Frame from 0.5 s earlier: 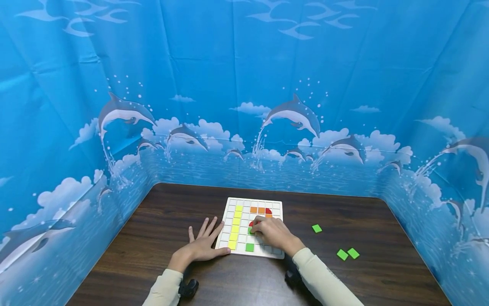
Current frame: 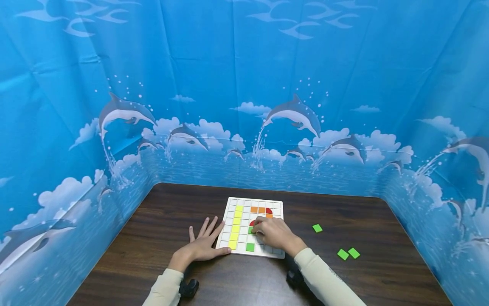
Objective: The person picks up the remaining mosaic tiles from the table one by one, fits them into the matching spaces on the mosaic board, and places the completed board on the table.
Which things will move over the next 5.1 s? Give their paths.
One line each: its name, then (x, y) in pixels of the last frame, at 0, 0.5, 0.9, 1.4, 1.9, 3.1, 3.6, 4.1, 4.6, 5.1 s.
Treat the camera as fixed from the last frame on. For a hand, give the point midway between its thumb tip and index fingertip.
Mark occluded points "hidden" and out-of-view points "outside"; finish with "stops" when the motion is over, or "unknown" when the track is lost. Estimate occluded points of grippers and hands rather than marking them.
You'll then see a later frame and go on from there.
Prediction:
right hand: (248, 235) (252, 235) (257, 236) (268, 234) (286, 230) (314, 231) (314, 234) stops

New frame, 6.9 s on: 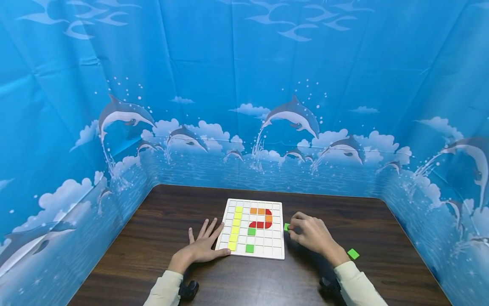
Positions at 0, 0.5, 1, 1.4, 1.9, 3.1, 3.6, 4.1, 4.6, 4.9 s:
green square mosaic tile: (287, 227) (274, 228) (261, 231) (256, 232) (250, 239) stops
right hand: (284, 233) (271, 233) (258, 234) (251, 237) (246, 242) (250, 243) (253, 243) (268, 240) (286, 240) (297, 242)

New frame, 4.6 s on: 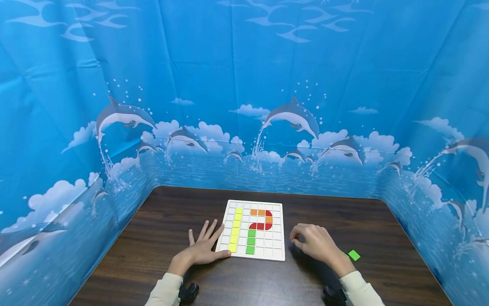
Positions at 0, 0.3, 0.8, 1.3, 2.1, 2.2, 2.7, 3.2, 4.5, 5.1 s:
green square mosaic tile: (343, 256) (343, 256) (343, 256) (343, 256) (342, 256) (342, 256) (341, 255) (339, 252) (317, 243) (303, 240)
right hand: (287, 241) (298, 243) (318, 248) (333, 255) (337, 264) (337, 264) (337, 263) (334, 261) (313, 250) (299, 246)

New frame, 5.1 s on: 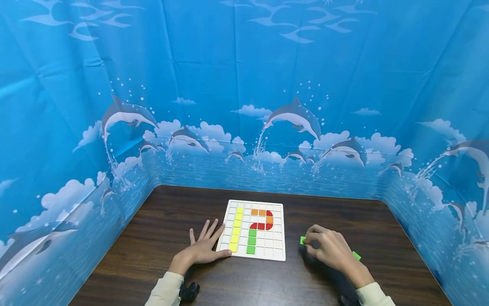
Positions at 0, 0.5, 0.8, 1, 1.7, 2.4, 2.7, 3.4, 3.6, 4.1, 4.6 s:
green square mosaic tile: (304, 241) (290, 239) (283, 240) (276, 241) (263, 249) stops
right hand: (300, 246) (286, 245) (279, 244) (272, 246) (259, 252) (255, 256) (256, 257) (259, 259) (262, 256) (281, 252) (308, 251)

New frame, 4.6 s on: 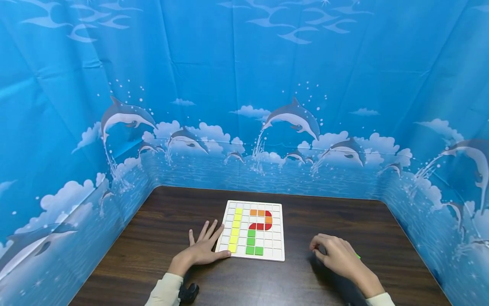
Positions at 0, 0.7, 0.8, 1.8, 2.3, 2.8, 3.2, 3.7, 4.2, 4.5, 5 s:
green square mosaic tile: (357, 256) (357, 256) (357, 256) (353, 256) (353, 256) (352, 256) (347, 255) (334, 249) (322, 246) (315, 245) (304, 245)
right hand: (307, 252) (337, 257) (340, 257) (348, 261) (348, 262) (347, 261) (343, 261) (331, 256) (319, 252) (312, 251) (300, 251)

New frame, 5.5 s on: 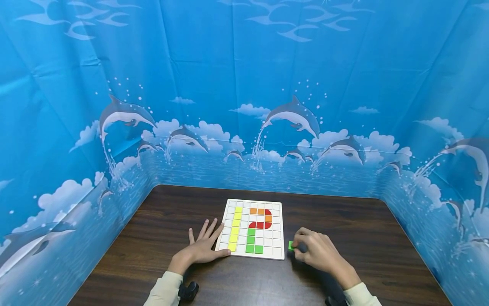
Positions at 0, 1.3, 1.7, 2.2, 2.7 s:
green square mosaic tile: (292, 246) (270, 252) (269, 251) stops
right hand: (288, 251) (265, 256) stops

